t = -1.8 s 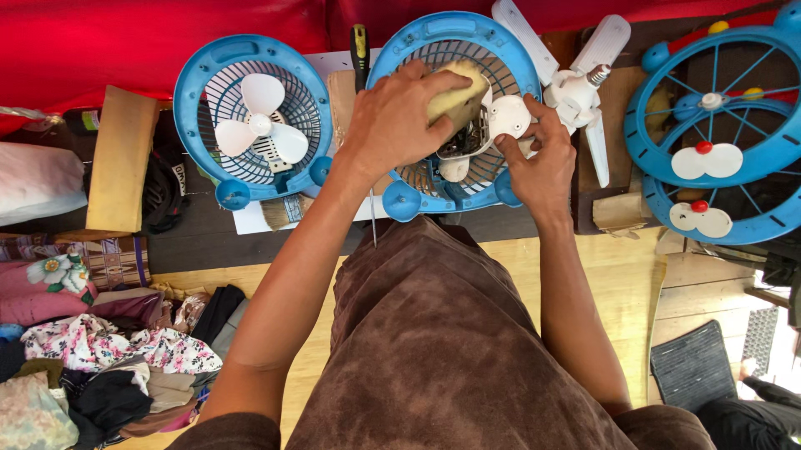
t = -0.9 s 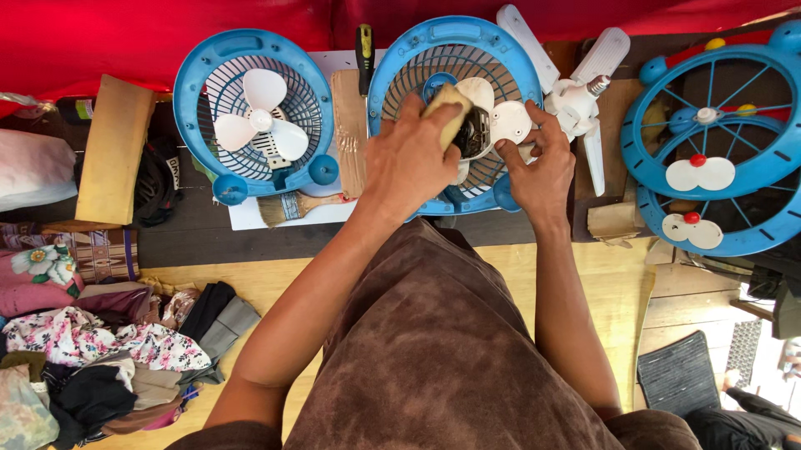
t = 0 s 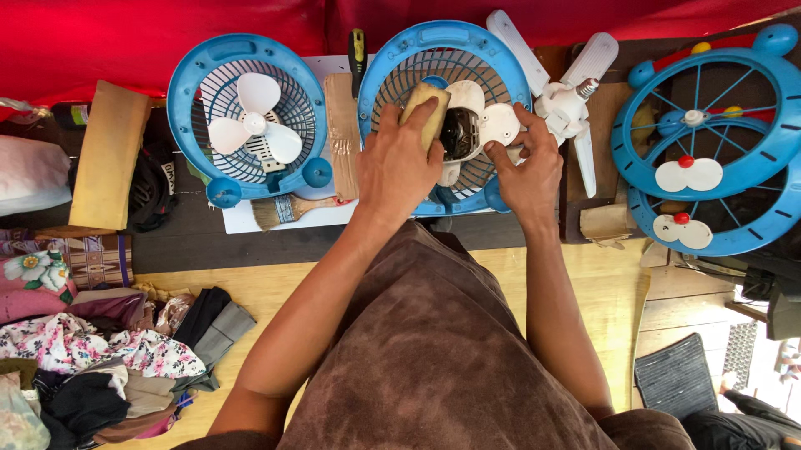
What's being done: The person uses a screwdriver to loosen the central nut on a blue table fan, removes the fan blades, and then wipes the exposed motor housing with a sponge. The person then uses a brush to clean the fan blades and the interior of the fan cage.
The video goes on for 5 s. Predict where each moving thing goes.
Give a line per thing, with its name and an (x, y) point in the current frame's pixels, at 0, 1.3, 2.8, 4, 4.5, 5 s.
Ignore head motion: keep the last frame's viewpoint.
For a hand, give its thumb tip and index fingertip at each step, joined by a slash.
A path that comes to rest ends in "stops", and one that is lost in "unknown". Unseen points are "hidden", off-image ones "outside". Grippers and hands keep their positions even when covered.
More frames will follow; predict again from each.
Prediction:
yellow sponge: (424, 112) (295, 134) (234, 143) stops
paintbrush with red-tipped wooden handle: (294, 209) (294, 209) (294, 209) (304, 233) (341, 261) (325, 225)
left hand: (436, 146)/(432, 99) (296, 148)/(261, 120) (261, 218)/(249, 217) (250, 253)/(247, 249) (265, 275)/(277, 246) (232, 252)/(234, 239)
right hand: (487, 145)/(516, 106) (485, 146)/(514, 107) (302, 212)/(308, 200) (300, 282)/(299, 239) (329, 282)/(322, 273) (302, 246)/(295, 233)

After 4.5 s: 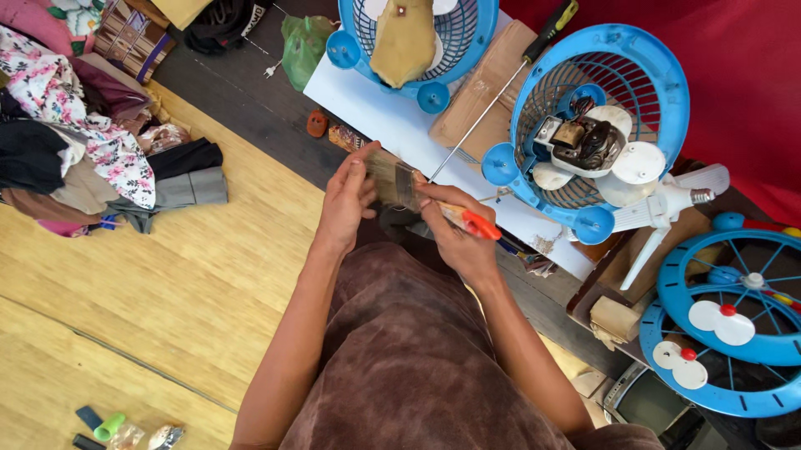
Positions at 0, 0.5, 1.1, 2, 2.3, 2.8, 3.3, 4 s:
paintbrush with red-tipped wooden handle: (428, 196) (459, 173) (421, 144) (440, 108) (432, 103) (405, 105) (402, 91) (391, 113)
left hand: (358, 159)/(376, 145) (339, 119)/(341, 111) (334, 64)/(342, 57) (327, 42)/(347, 52) (327, 44)/(345, 54) (315, 42)/(348, 57) (316, 46)/(346, 59) (320, 48)/(349, 62)
right hand: (425, 202)/(421, 191) (428, 155)/(428, 140) (372, 79)/(385, 73) (384, 37)/(389, 33) (375, 41)/(380, 30) (351, 40)/(344, 25) (342, 20)/(347, 17) (331, 56)/(333, 50)

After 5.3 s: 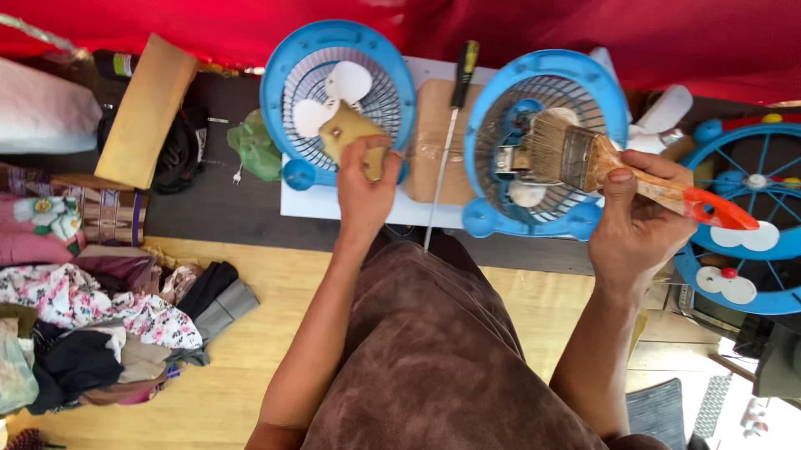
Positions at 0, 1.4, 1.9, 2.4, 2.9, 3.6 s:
yellow sponge: (354, 138) (370, 146) stops
paintbrush with red-tipped wooden handle: (626, 171) (554, 152) (594, 196) (532, 219) (566, 210) (588, 217)
left hand: (393, 155)/(384, 140) (470, 139)/(473, 126) (479, 155)/(476, 127) (470, 200)/(469, 171) stops
right hand: (618, 166)/(630, 164) (538, 154)/(537, 145) (579, 191)/(573, 187) (523, 213)/(520, 211) (558, 200)/(555, 199) (576, 210)/(572, 205)

